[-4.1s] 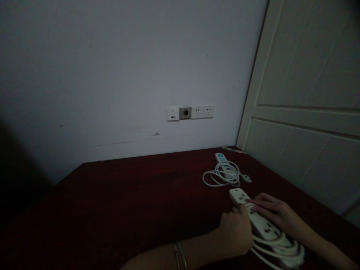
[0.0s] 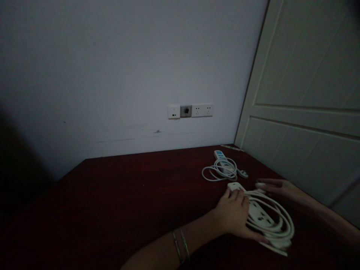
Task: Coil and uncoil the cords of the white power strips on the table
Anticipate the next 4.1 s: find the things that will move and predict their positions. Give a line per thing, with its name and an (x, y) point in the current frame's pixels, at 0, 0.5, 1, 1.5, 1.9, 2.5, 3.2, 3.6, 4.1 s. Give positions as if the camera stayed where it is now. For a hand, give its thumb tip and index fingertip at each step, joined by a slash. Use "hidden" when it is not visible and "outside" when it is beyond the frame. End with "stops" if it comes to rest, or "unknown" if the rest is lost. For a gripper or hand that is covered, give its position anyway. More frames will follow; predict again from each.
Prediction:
left hand: (271, 243)/(252, 196) (277, 245)/(251, 194) (283, 247)/(253, 192) (279, 241)/(255, 194) (278, 236)/(250, 190) (276, 233)/(247, 188) (277, 237)/(249, 191) (280, 244)/(251, 193) (281, 247)/(251, 196)
right hand: (260, 184)/(254, 181) (261, 197)/(262, 183) (259, 196)/(261, 182) (260, 194)/(261, 178) (260, 193)/(263, 180) (255, 190)/(254, 180) (265, 189)/(251, 191) (268, 203)/(252, 194) (266, 209)/(253, 204)

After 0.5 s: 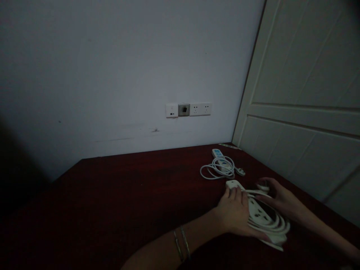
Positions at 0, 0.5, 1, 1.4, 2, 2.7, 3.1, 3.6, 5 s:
left hand: (273, 241)/(248, 192) (278, 243)/(250, 189) (275, 236)/(252, 192) (274, 232)/(247, 188) (272, 229)/(244, 186) (273, 233)/(246, 188) (276, 239)/(248, 191) (277, 242)/(248, 193) (279, 242)/(250, 194)
right hand: (257, 194)/(259, 181) (256, 193)/(257, 180) (257, 191)/(258, 175) (256, 190)/(260, 177) (252, 187)/(251, 178) (262, 187)/(248, 189) (264, 199)/(249, 192) (263, 205)/(250, 201) (259, 201)/(249, 196)

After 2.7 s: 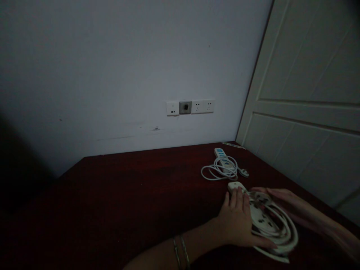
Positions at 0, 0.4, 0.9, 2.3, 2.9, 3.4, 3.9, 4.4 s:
left hand: (278, 245)/(249, 193) (281, 252)/(251, 196) (282, 255)/(252, 198) (285, 257)/(254, 199) (283, 259)/(262, 223) outside/(273, 233) outside/(275, 216) (271, 238)/(251, 195)
right hand: (267, 192)/(251, 192) (269, 206)/(252, 196) (267, 212)/(253, 207) (264, 207)/(253, 201) (262, 177)/(248, 182) (267, 172)/(256, 173) unknown

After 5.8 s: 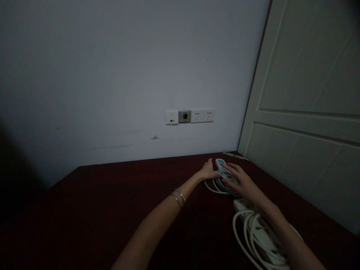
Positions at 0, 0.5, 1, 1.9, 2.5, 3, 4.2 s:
left hand: (222, 178)/(211, 159) (222, 175)/(221, 174) (226, 174)/(224, 175) (222, 177)/(222, 166) (224, 179)/(222, 169) (230, 167)/(227, 172) (234, 163)/(231, 170)
right hand: (225, 179)/(221, 165) (234, 175)/(229, 167) (237, 178)/(229, 170) (237, 177)/(248, 184) (238, 176)/(246, 183) (241, 173)/(240, 167) (237, 175)/(241, 173)

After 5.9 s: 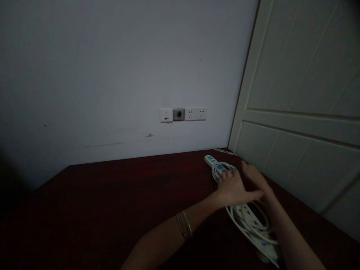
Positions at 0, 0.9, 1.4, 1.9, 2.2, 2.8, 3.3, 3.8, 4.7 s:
cream-white power strip with coiled cord: (251, 224) (249, 218) (237, 216) (231, 213) (230, 212) (229, 212) (228, 211) (227, 212) (235, 211)
left hand: (257, 191)/(238, 173) (235, 208)/(231, 195) (214, 200)/(217, 192) (207, 197)/(207, 190) (202, 191)/(201, 187) (202, 189)/(199, 188) (203, 191)/(202, 183) (206, 191)/(206, 182) (224, 194)/(224, 189)

